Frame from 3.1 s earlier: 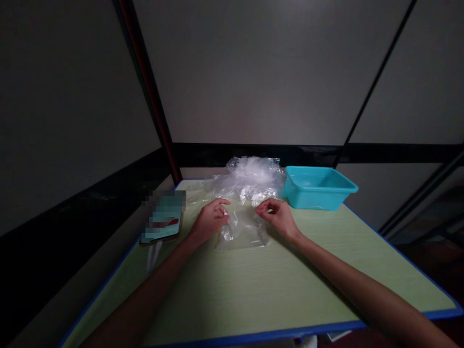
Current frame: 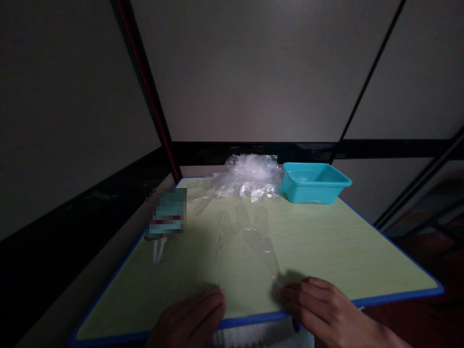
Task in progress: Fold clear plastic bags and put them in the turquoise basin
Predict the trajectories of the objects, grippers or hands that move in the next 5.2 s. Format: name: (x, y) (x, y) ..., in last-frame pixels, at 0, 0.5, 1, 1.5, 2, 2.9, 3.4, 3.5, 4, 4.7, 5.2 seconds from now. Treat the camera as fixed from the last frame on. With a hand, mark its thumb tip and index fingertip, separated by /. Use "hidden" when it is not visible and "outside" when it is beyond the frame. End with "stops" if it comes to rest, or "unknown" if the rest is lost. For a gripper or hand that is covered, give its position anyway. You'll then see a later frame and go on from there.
clear plastic glove: (247, 261) (247, 255) (246, 253) (246, 247) (246, 235) (243, 225) (243, 222) stops
left hand: (210, 327)/(228, 312) (214, 317)/(231, 308) (205, 307)/(226, 297) (221, 269)/(228, 266) (223, 228)/(225, 232) (230, 208)/(229, 212) (228, 204)/(228, 209) (228, 203)/(228, 208) (229, 201)/(228, 205) stops
right hand: (302, 318)/(284, 311) (297, 340)/(281, 300) (291, 305)/(280, 299) (285, 271)/(277, 274) (271, 229)/(271, 238) (262, 210)/(265, 215) (261, 205)/(262, 210) (261, 204)/(261, 210) (260, 203)/(261, 208) (262, 215)/(263, 208) (262, 217)/(262, 211)

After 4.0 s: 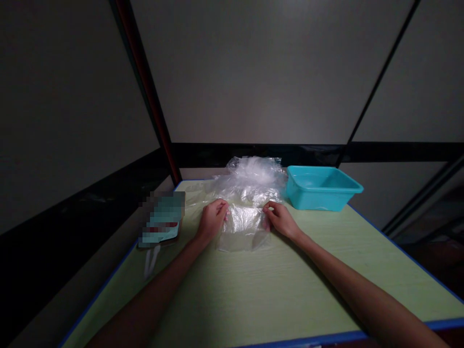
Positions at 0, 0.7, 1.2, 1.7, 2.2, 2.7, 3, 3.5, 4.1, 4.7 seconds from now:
left hand: (229, 206)/(229, 210) (230, 205)/(229, 209) (230, 205)/(229, 209) (231, 206)/(229, 203) (229, 209)/(220, 193) (226, 211)/(219, 194) (216, 228)/(214, 223) (220, 242)/(213, 223) (221, 242)/(213, 224) (220, 240)/(207, 222)
right hand: (263, 209)/(263, 214) (265, 223)/(266, 214) (265, 225)/(266, 218) (267, 224)/(268, 214) (262, 216)/(265, 203) (267, 216)/(266, 207) (268, 217)/(266, 209) (269, 217)/(267, 209) (269, 217)/(267, 210) (269, 219)/(263, 214)

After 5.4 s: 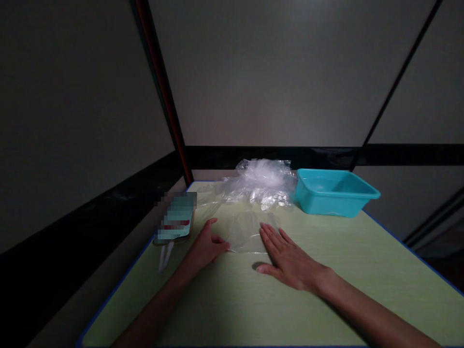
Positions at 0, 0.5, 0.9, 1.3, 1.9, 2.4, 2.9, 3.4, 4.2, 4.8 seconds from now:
clear plastic glove: (252, 233) (253, 233) (254, 234) (254, 233) (256, 233) (256, 233) (255, 233) (255, 232) (257, 227) (264, 237)
left hand: (229, 245)/(218, 222) (229, 241)/(217, 216) (250, 262)/(253, 233) (247, 270)/(249, 238) (235, 258)/(243, 244) (235, 257)/(243, 244) (235, 256)/(243, 244) (236, 258)/(243, 245) (235, 240)/(239, 241) (235, 234)/(237, 237)
right hand: (257, 271)/(259, 232) (259, 267)/(261, 230) (256, 269)/(260, 231) (260, 270)/(263, 233) (282, 256)/(287, 258) (283, 249)/(289, 257) (284, 252)/(283, 256) (280, 247)/(276, 248) (283, 230)/(282, 234) (292, 224)/(293, 228)

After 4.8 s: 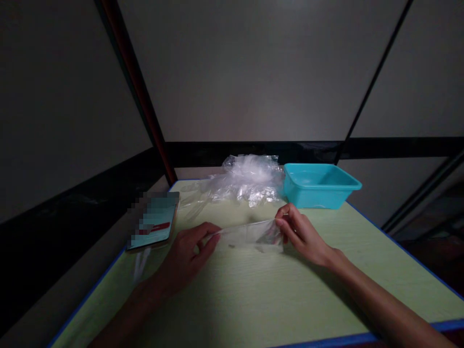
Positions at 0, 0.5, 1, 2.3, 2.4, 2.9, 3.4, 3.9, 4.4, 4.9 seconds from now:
clear plastic glove: (249, 236) (252, 249) (247, 252) (248, 246) stops
left hand: (218, 235)/(221, 238) (220, 231)/(216, 243) (229, 233)/(223, 238) (239, 238)/(240, 220) (236, 237)/(236, 219) (212, 220)/(219, 205) (217, 223)/(226, 208) (218, 224)/(227, 209) (225, 239)/(242, 234) (228, 244)/(242, 246)
right hand: (278, 221)/(279, 225) (288, 219)/(290, 224) (267, 224)/(271, 229) (255, 245)/(250, 219) (255, 245)/(251, 218) (272, 220)/(265, 213) (280, 221)/(267, 214) (269, 220)/(269, 217) (275, 219)/(266, 216) (281, 227)/(266, 224)

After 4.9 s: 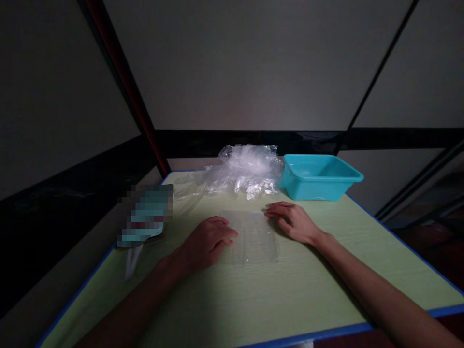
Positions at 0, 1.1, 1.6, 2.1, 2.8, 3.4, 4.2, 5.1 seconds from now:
clear plastic glove: (246, 237) (247, 237) (246, 235) (243, 228) (235, 227) (237, 225) (246, 232) (246, 234)
left hand: (226, 239)/(240, 241) (228, 237)/(236, 247) (223, 235)/(231, 245) (214, 222)/(225, 227) (210, 214)/(224, 206) (263, 282)/(273, 251) (254, 236)/(249, 210) (250, 238)/(243, 213)
right hand: (279, 220)/(265, 217) (280, 218)/(265, 207) (281, 219)/(267, 211) (286, 227)/(278, 228) (282, 248)/(271, 252) (276, 221)/(268, 222) (252, 228)/(250, 208) (249, 231)/(250, 210)

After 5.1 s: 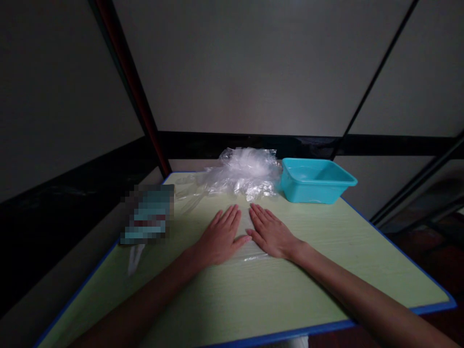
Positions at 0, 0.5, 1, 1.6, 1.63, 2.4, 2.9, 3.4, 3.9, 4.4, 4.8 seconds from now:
right hand: (248, 232)/(249, 211) (248, 231)/(251, 210) (251, 231)/(259, 209) (251, 226)/(254, 206) (250, 226)/(252, 206) unknown

